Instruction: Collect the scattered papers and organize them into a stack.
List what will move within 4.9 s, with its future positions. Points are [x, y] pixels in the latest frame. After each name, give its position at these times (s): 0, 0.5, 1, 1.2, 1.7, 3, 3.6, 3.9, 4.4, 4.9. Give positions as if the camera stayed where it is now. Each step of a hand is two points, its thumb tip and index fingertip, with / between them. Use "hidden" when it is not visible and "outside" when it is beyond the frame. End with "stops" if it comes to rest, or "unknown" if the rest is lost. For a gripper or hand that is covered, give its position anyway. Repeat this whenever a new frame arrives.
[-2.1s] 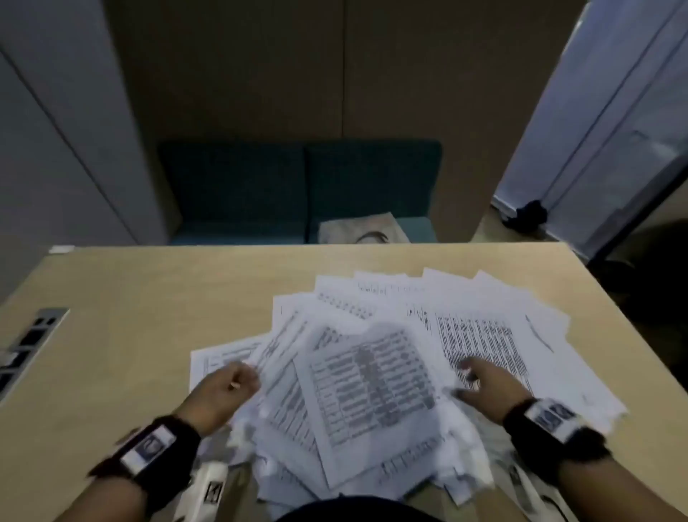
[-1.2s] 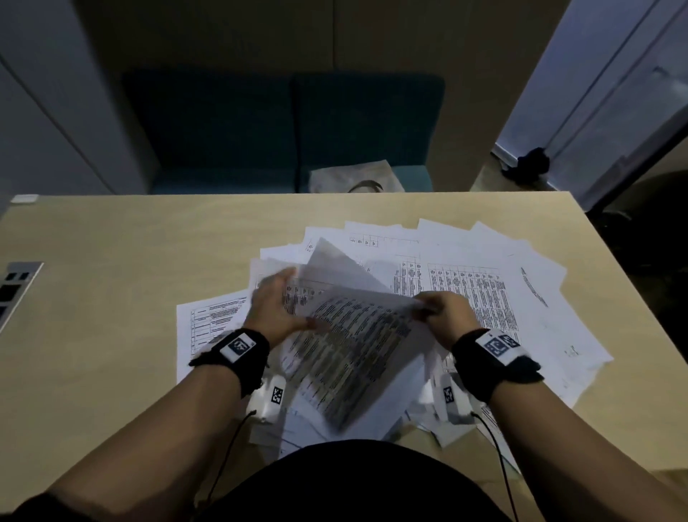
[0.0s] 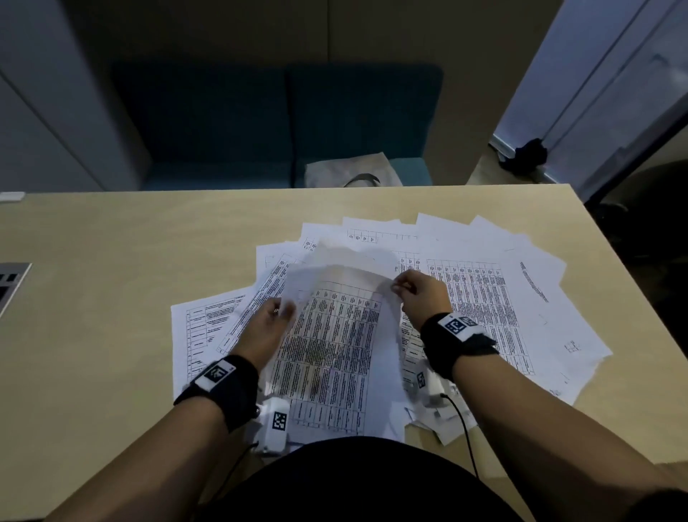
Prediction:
stack of printed papers: [331, 350] [357, 357] [353, 350] [357, 358] [350, 345] [358, 337] [357, 339] [358, 342] [358, 347] [377, 325]
bunch of printed sheets: [468, 301] [468, 301] [468, 301] [468, 301] [468, 301] [463, 311] [481, 299] [523, 237] [401, 316] hidden
left hand: [298, 300]/[301, 300] [323, 325]/[294, 306] [302, 355]/[283, 329] [301, 332]/[300, 334] [308, 340]/[293, 321] [323, 343]/[312, 333] [329, 340]/[298, 327] [327, 341]/[306, 326] [328, 314]/[310, 311] [324, 340]/[303, 321]
right hand: [396, 288]/[392, 289] [407, 307]/[406, 298] [455, 317]/[458, 314] [447, 338]/[449, 334] [463, 333]/[456, 293] [474, 335]/[522, 326] [544, 309]/[541, 301] [610, 258]/[606, 251] [461, 313]/[454, 303] [443, 318]/[445, 308]

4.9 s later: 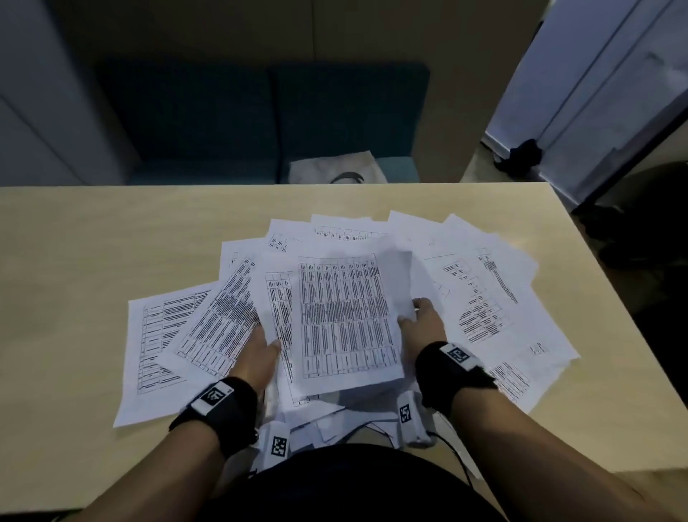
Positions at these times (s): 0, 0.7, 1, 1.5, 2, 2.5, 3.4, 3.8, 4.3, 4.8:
stack of printed papers: [335, 323] [321, 328] [267, 324] [266, 326] [256, 338] [284, 348] [272, 346] [223, 342] [247, 357] [243, 356]
bunch of printed sheets: [462, 296] [462, 296] [462, 296] [408, 273] [336, 245] hidden hidden hidden hidden hidden
bunch of printed sheets: hidden hidden hidden hidden hidden hidden hidden [315, 285] [316, 289] [362, 190]
left hand: [281, 338]/[264, 319] [290, 336]/[275, 307] [231, 335]/[211, 318] [232, 337]/[209, 316] [228, 328]/[216, 313] [222, 336]/[218, 312] [225, 329]/[221, 307] [176, 326]/[155, 309] [202, 339]/[174, 323] [195, 332]/[179, 313]
right hand: [405, 317]/[408, 307] [396, 322]/[409, 293] [414, 300]/[457, 304] [458, 281]/[464, 287] [408, 246]/[416, 257] [377, 291]/[371, 303] [335, 285]/[343, 294] [348, 309]/[395, 301] [319, 310]/[328, 310] [421, 195]/[420, 195]

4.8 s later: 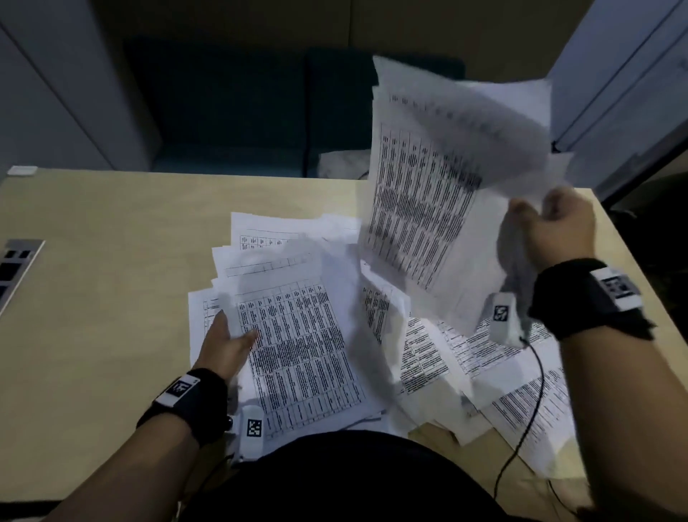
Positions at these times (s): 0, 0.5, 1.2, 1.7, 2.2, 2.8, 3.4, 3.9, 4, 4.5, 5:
stack of printed papers: [301, 350] [329, 341] [322, 329] [334, 327] [362, 333] [376, 324] [390, 328] [408, 338] [408, 337] [396, 332] [395, 332]
bunch of printed sheets: [504, 309] [504, 309] [504, 309] [511, 304] [514, 320] [532, 305] [650, 196] hidden hidden hidden hidden
bunch of printed sheets: hidden hidden hidden hidden hidden hidden hidden [541, 282] [541, 282] [541, 282] [537, 302]
left hand: [258, 325]/[236, 305] [290, 300]/[276, 295] [280, 324]/[276, 311] [303, 327]/[274, 304] [333, 336]/[297, 317] [350, 332]/[315, 312] [357, 331]/[324, 310] [385, 336]/[357, 316] [370, 343]/[350, 319] [356, 339]/[327, 314] [355, 338]/[326, 313]
right hand: [517, 202]/[527, 203] [395, 293]/[395, 286] [423, 324]/[424, 320] [462, 305]/[455, 281] [506, 304]/[500, 284] [535, 312]/[581, 293] [632, 213]/[642, 199] [460, 319]/[461, 306] [465, 312]/[473, 299] [495, 345]/[523, 324] [502, 343]/[518, 318]

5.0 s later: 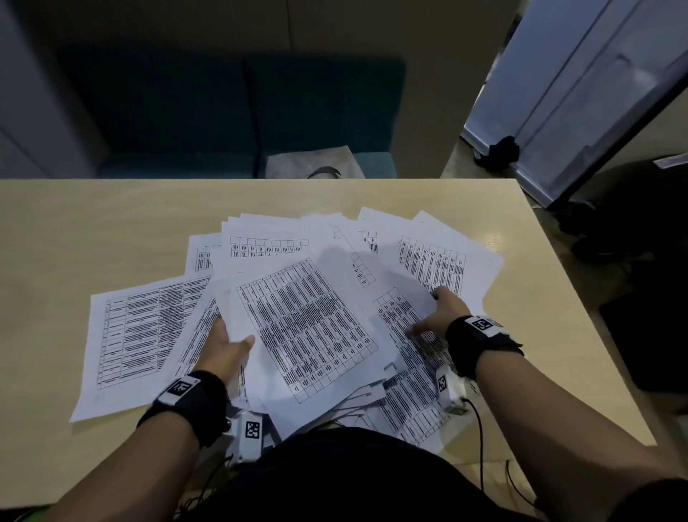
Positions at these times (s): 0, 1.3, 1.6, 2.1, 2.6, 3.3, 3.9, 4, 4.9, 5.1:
stack of printed papers: [301, 328] [303, 328] [303, 326] [288, 337] [319, 346] [314, 338] [315, 336] [315, 337] [298, 358] [311, 321]
bunch of printed sheets: [435, 291] [438, 291] [490, 224] [362, 277] hidden hidden hidden hidden hidden hidden
bunch of printed sheets: hidden hidden hidden hidden [410, 266] [410, 266] [414, 269] [413, 270] [345, 265] hidden
left hand: [253, 336]/[229, 312] [255, 336]/[228, 314] [257, 336]/[227, 315] [261, 320]/[244, 303] [266, 330]/[252, 313] [270, 334]/[252, 311] [270, 333]/[255, 308] [271, 334]/[257, 310] [250, 304]/[249, 307] [275, 322]/[244, 310]
right hand: [406, 333]/[426, 308] [476, 279]/[482, 277] [537, 221]/[544, 215] [406, 244]/[412, 246] [380, 318]/[391, 316] [445, 284]/[492, 302] [426, 292]/[441, 293] [435, 287]/[444, 287] [402, 275]/[404, 269] [389, 297]/[380, 286]

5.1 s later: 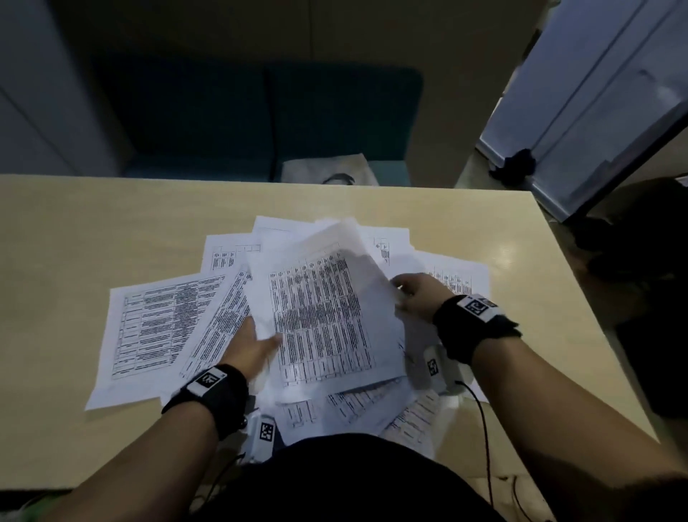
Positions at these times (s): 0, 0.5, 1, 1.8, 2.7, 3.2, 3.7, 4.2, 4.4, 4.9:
stack of printed papers: [320, 323] [320, 323] [308, 323] [303, 325] [304, 326] [313, 337] [321, 339] [245, 321] [242, 327] [228, 320]
bunch of printed sheets: [451, 285] [451, 285] [441, 306] [426, 306] [527, 177] [344, 327] hidden hidden hidden hidden
left hand: [286, 323]/[255, 310] [282, 333]/[268, 313] [275, 339]/[239, 310] [270, 342]/[234, 312] [272, 341]/[237, 314] [273, 308]/[254, 306] [281, 312]/[255, 311] [215, 331]/[190, 307] [212, 338]/[173, 320] [197, 330]/[170, 313]
right hand: [399, 304]/[391, 292] [415, 310]/[415, 311] [427, 311]/[432, 295] [418, 322]/[446, 322] [578, 197]/[580, 199] [389, 331]/[392, 323] [390, 302]/[390, 308] [404, 293]/[423, 290] [376, 297]/[391, 299] [377, 311]/[386, 311]

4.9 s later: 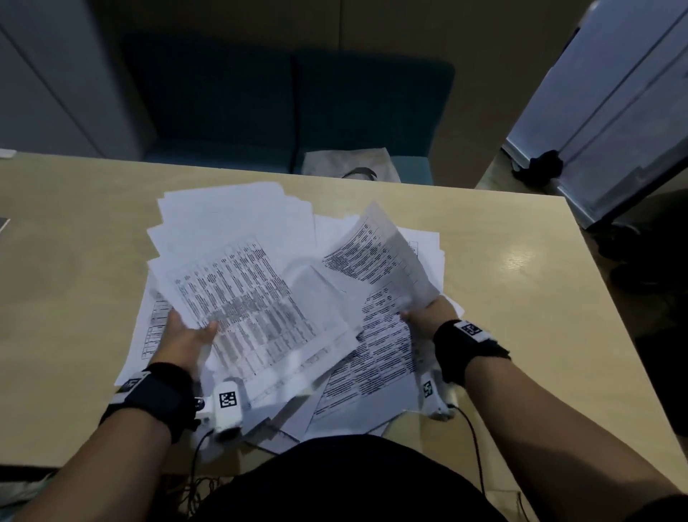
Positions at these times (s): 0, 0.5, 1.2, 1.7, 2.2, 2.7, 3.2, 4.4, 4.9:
stack of printed papers: [249, 312] [253, 334] [292, 331] [288, 354] [321, 358] [328, 352] [314, 328] [282, 322] [282, 320]
bunch of printed sheets: [376, 312] [361, 276] [457, 175] [362, 262] hidden hidden hidden hidden hidden
bunch of printed sheets: hidden hidden hidden hidden [392, 264] [392, 264] [392, 264] [392, 264] [396, 284]
left hand: [219, 321]/[192, 302] [221, 346]/[192, 321] [254, 331]/[227, 306] [265, 327]/[263, 308] [266, 334]/[250, 292] [265, 337]/[238, 316] [278, 333]/[246, 306] [243, 338]/[232, 315] [241, 338]/[230, 315]
right hand: [400, 314]/[409, 314] [350, 285]/[373, 286] [508, 135]/[529, 128] [399, 198]/[410, 193] [362, 303]/[374, 275] [424, 343]/[422, 336] [366, 304]/[375, 296] [404, 312]/[467, 305] [406, 317]/[467, 304]

